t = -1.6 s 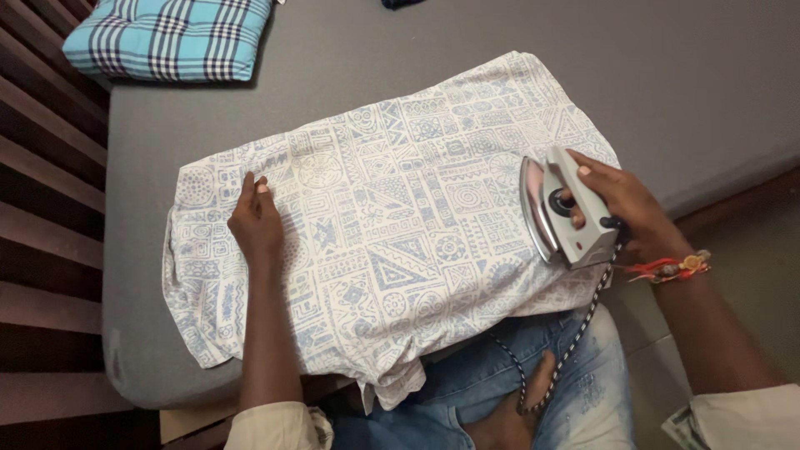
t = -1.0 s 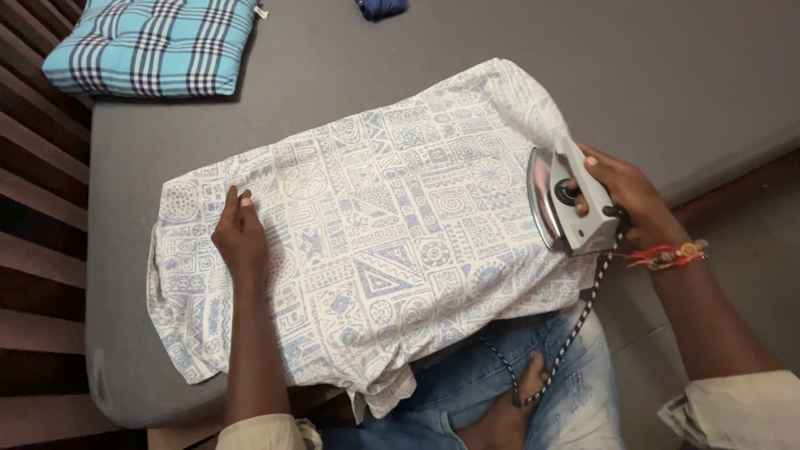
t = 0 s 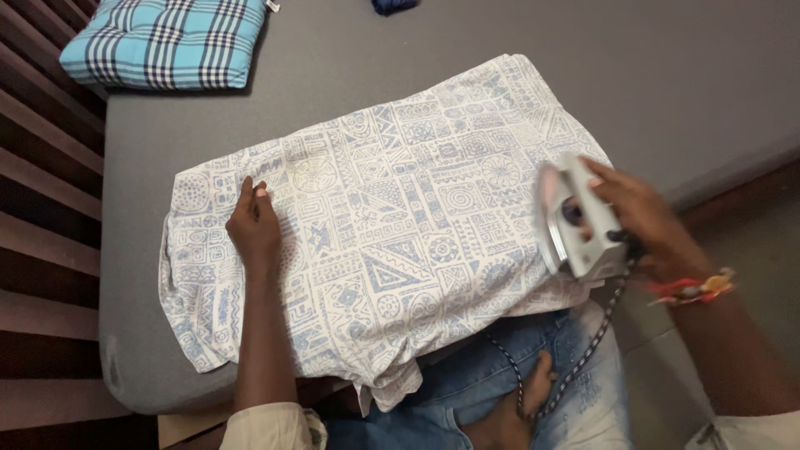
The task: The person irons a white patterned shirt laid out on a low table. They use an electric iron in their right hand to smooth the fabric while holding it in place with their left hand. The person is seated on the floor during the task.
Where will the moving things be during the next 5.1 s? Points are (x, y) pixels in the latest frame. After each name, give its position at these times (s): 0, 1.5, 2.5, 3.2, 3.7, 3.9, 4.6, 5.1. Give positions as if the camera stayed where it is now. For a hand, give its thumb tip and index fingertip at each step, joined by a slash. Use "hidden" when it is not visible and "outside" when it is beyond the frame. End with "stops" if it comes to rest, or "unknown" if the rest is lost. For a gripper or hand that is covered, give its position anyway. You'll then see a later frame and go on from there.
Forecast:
grey and chrome electric iron: (579, 219) (426, 215) (477, 192) (538, 171) (572, 143) (589, 133) (481, 224) (541, 186)
right hand: (597, 185)/(582, 163) (426, 182)/(415, 164) (482, 155)/(473, 141) (554, 133)/(541, 121) (592, 104)/(580, 95) (609, 95)/(597, 91) (487, 188)/(478, 168) (553, 147)/(542, 135)

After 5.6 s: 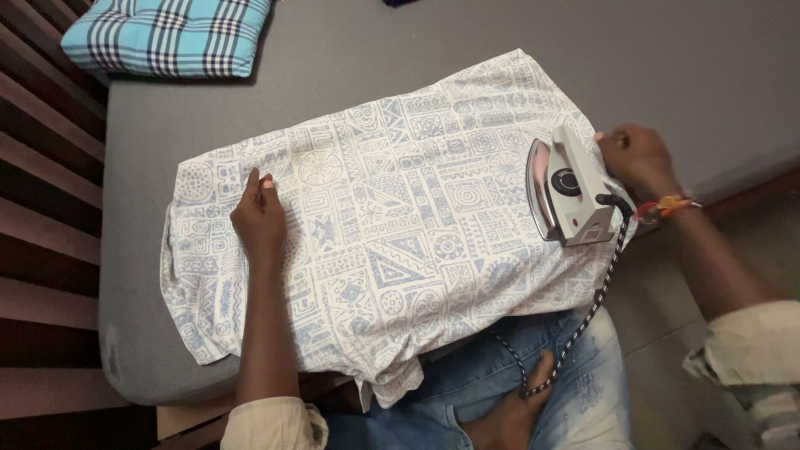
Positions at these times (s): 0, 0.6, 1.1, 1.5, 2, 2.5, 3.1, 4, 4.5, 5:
grey and chrome electric iron: (568, 188) (568, 188) (568, 188) (568, 188) (518, 202) (363, 231) (481, 177) (565, 118) (586, 121) (626, 132)
right hand: (602, 138)/(613, 140) (599, 124)/(617, 115) (616, 175)/(647, 156) (625, 130)/(612, 136) (519, 180)/(507, 149) (354, 209)/(347, 180) (486, 149)/(480, 124) (572, 79)/(561, 76) (597, 85)/(587, 88) (647, 98)/(636, 94)

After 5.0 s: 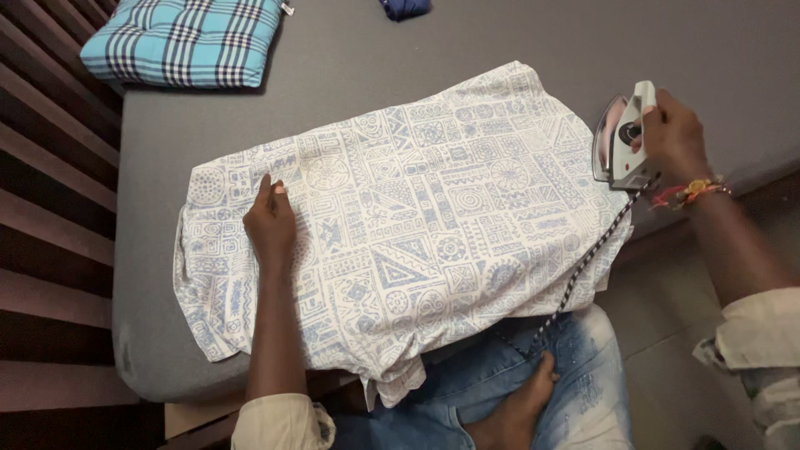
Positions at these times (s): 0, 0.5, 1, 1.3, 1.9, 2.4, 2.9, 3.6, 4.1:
grey and chrome electric iron: (628, 140) (608, 143) (376, 296) (334, 297) (419, 270) (476, 246) (533, 222) (623, 200) (651, 181)
left hand: (281, 189)/(268, 177) (280, 190)/(268, 177) (267, 188)/(257, 176) (255, 191)/(245, 178) (265, 191)/(256, 180) stops
right hand: (647, 108)/(637, 104) (614, 119)/(625, 93) (378, 273)/(367, 236) (322, 281)/(312, 240) (419, 254)/(408, 218) (480, 230)/(472, 197) (546, 202)/(541, 171) (646, 176)/(644, 150) (679, 154)/(682, 133)

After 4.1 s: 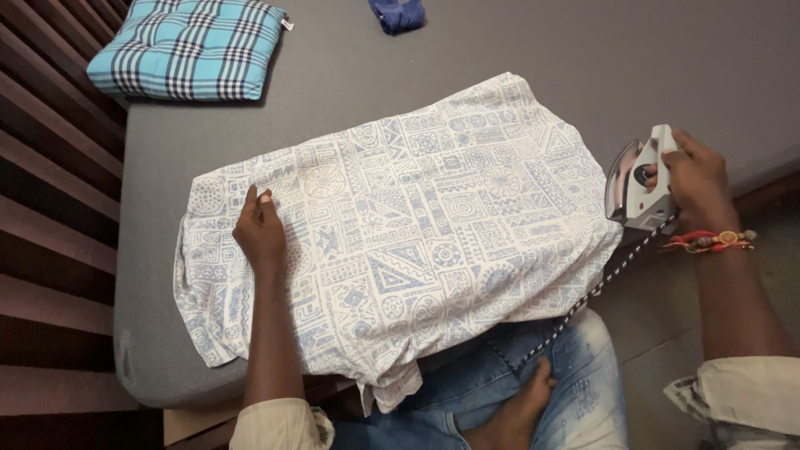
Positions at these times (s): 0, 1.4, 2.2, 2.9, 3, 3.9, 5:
grey and chrome electric iron: (642, 181) (324, 264) (359, 233) (390, 225) (389, 215) (420, 221) (449, 230)
left hand: (264, 198)/(253, 187) (256, 195)/(246, 185) (281, 197)/(269, 185) (299, 204)/(284, 190) (303, 205)/(287, 192) (301, 208)/(278, 192) (296, 205)/(281, 194)
right hand: (668, 155)/(671, 133) (313, 238)/(301, 211) (330, 200)/(358, 201) (363, 194)/(393, 195) (362, 185)/(392, 188) (391, 201)/(418, 202) (426, 223)/(460, 220)

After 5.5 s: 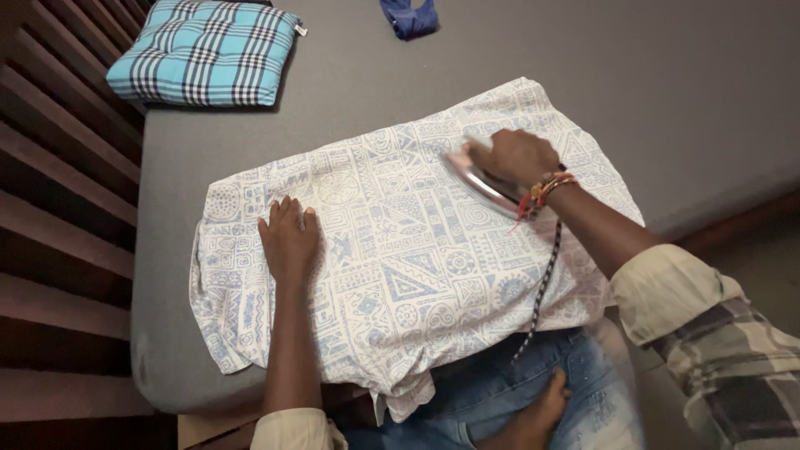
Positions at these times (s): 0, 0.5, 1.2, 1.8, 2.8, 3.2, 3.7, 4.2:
grey and chrome electric iron: (492, 179) (517, 178) (541, 238) (534, 189) (530, 136) (528, 143) (534, 170) (559, 208)
right hand: (469, 149)/(500, 171) (492, 155)/(527, 172) (522, 238)/(560, 232) (509, 162)/(545, 177) (510, 98)/(543, 116) (509, 118)/(544, 132) (511, 154)/(544, 160) (536, 191)/(566, 198)

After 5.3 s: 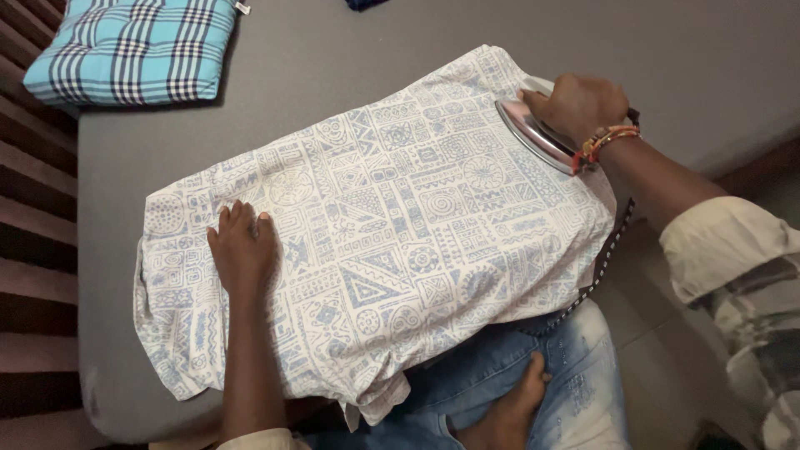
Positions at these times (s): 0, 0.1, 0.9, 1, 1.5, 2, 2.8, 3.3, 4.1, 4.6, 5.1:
grey and chrome electric iron: (545, 129) (543, 121) (533, 119) (530, 123) (521, 151) (498, 181) (405, 197) (369, 174) (356, 156) (376, 180) (429, 205)
right hand: (524, 96)/(561, 108) (523, 88)/(560, 101) (509, 92)/(542, 97) (506, 104)/(534, 102) (499, 138)/(523, 132) (471, 173)/(505, 162) (367, 187)/(414, 183) (328, 153)/(378, 161) (319, 133)/(366, 146) (339, 152)/(392, 167) (395, 179)/(451, 193)

